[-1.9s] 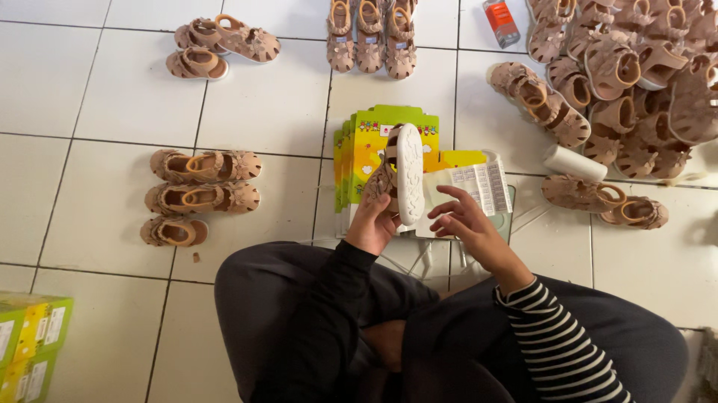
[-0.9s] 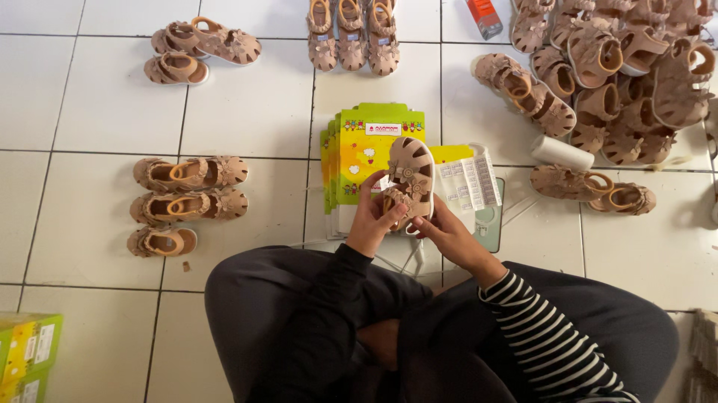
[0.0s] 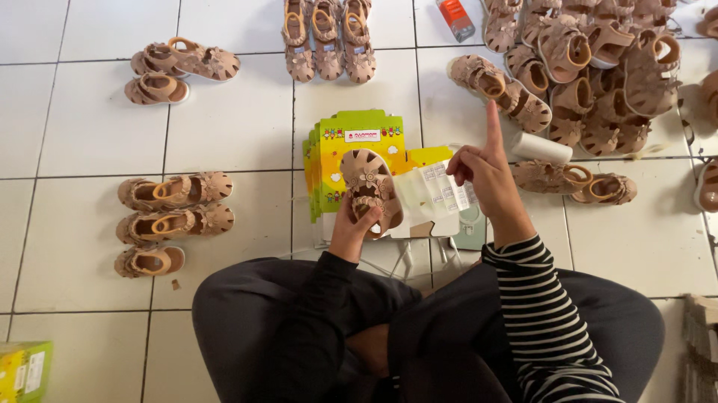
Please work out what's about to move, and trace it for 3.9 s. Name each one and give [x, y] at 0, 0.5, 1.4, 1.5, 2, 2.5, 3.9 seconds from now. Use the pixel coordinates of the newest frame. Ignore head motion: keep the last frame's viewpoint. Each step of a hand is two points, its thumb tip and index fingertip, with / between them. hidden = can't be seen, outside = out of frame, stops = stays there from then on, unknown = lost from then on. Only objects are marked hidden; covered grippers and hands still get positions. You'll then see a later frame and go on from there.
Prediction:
tan toddler sandal with white sole: [370, 191] [371, 194] [359, 179] [359, 179] [358, 176] [358, 181] [367, 188]
left hand: [377, 210]/[367, 186] [367, 211]/[363, 176] [371, 202]/[323, 180] [368, 201]/[324, 179] [367, 201]/[326, 178] [370, 204]/[327, 183] [362, 209]/[356, 185]
right hand: [466, 154]/[493, 102] [434, 200]/[444, 159] [426, 223]/[433, 187] [424, 219]/[431, 184] [419, 222]/[425, 187] [422, 212]/[420, 206] [429, 214]/[432, 197]

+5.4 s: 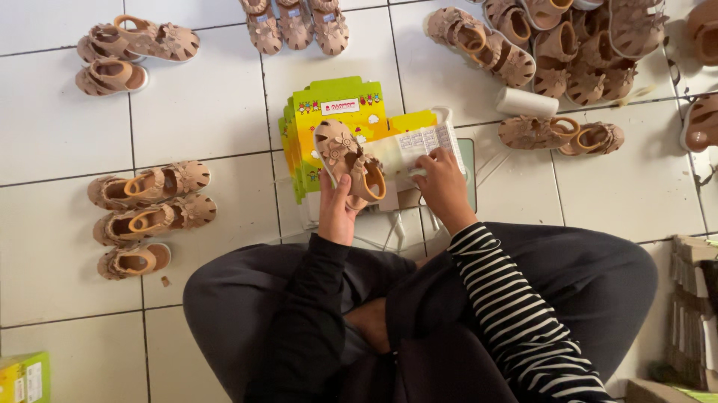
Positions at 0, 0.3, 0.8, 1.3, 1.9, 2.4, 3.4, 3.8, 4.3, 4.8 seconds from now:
tan toddler sandal with white sole: [349, 161] [350, 162] [351, 163] [351, 163] [351, 171] [372, 179] [373, 182] [374, 184] [342, 171] [200, 99]
left hand: [344, 177]/[335, 156] [345, 177]/[338, 156] [345, 177]/[340, 157] [344, 179]/[338, 156] [326, 175]/[363, 163] [347, 180]/[368, 163] [348, 184]/[372, 168] [347, 186]/[372, 175] [308, 161]/[343, 156] [185, 130]/[178, 118]
right hand: [415, 179]/[418, 167] [414, 179]/[418, 166] [415, 179]/[418, 167] [415, 179]/[418, 164] [416, 179]/[420, 164] [414, 190]/[390, 180] [399, 192]/[389, 189] [402, 196]/[388, 188] [356, 193]/[340, 173] [219, 101]/[213, 93]

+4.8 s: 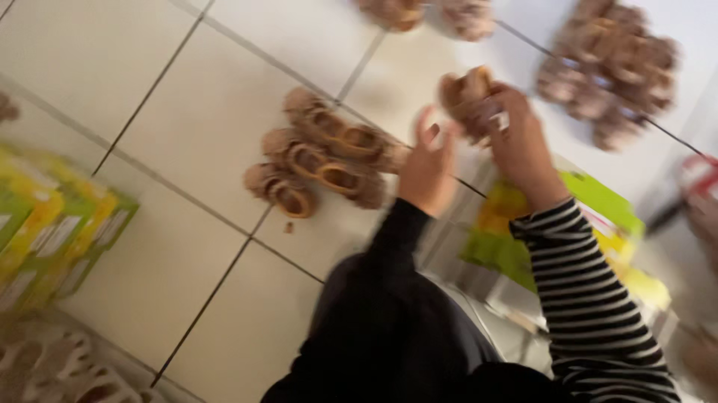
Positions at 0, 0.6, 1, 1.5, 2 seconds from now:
tan toddler sandal with white sole: [471, 103] [471, 48] [445, 41] stops
left hand: [456, 135]/[440, 105] [469, 140]/[451, 116] [477, 142]/[449, 118] [556, 279]/[568, 259] [549, 324]/[556, 316]
right hand: [487, 120]/[488, 107] [493, 56]/[495, 53] [465, 65]/[478, 27] [666, 345]/[681, 323] outside

